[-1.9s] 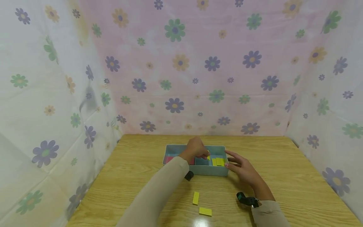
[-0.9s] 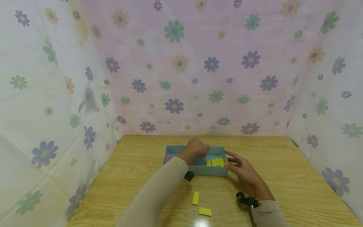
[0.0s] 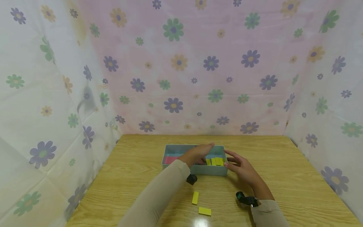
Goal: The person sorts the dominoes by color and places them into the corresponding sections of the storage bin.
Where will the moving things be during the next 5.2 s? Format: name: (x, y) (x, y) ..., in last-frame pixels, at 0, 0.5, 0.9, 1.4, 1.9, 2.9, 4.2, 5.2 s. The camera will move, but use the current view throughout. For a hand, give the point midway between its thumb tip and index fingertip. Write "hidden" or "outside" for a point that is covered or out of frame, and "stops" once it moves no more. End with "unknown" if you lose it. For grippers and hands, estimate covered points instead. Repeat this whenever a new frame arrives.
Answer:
yellow domino: (195, 198) (195, 198) (195, 198) (195, 198) (195, 198) (196, 198) (196, 187) (198, 166)
left hand: (216, 147) (216, 148) (216, 148) (211, 145) (203, 165) (201, 194) (202, 187) (202, 165)

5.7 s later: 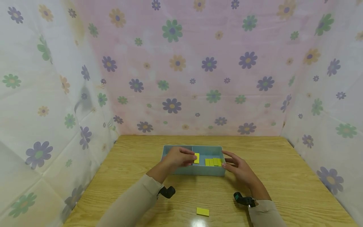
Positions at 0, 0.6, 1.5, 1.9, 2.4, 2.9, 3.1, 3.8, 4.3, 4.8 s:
yellow domino: (196, 158) (200, 155) (201, 153) (201, 155) (202, 156) (202, 156) (202, 157) (202, 163) stops
left hand: (200, 156) (204, 154) (204, 153) (204, 154) (205, 154) (205, 155) (205, 154) (205, 147) (212, 142) (215, 143)

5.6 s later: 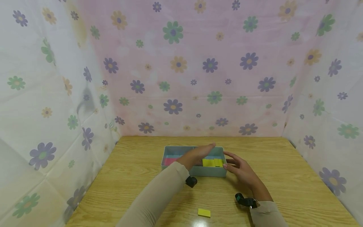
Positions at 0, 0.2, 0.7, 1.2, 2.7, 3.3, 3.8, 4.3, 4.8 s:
yellow domino: (204, 212) (204, 212) (204, 212) (204, 212) (202, 203) (199, 194) (200, 189) (201, 178) (201, 165)
left hand: (219, 146) (216, 147) (211, 160) (209, 183) (206, 204) (203, 197) (204, 190) (206, 178) (206, 163)

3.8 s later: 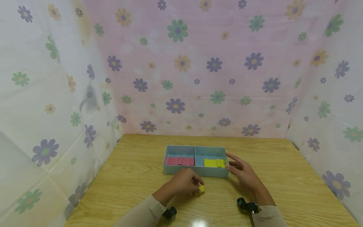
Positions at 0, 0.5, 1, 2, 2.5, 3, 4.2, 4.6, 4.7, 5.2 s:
yellow domino: (201, 189) (203, 178) (203, 165) (203, 150) (201, 150) (202, 153) (200, 163) stops
left hand: (206, 190) (208, 179) (208, 163) (207, 150) (205, 150) (206, 153) (204, 151) (207, 141) (211, 138) (217, 142)

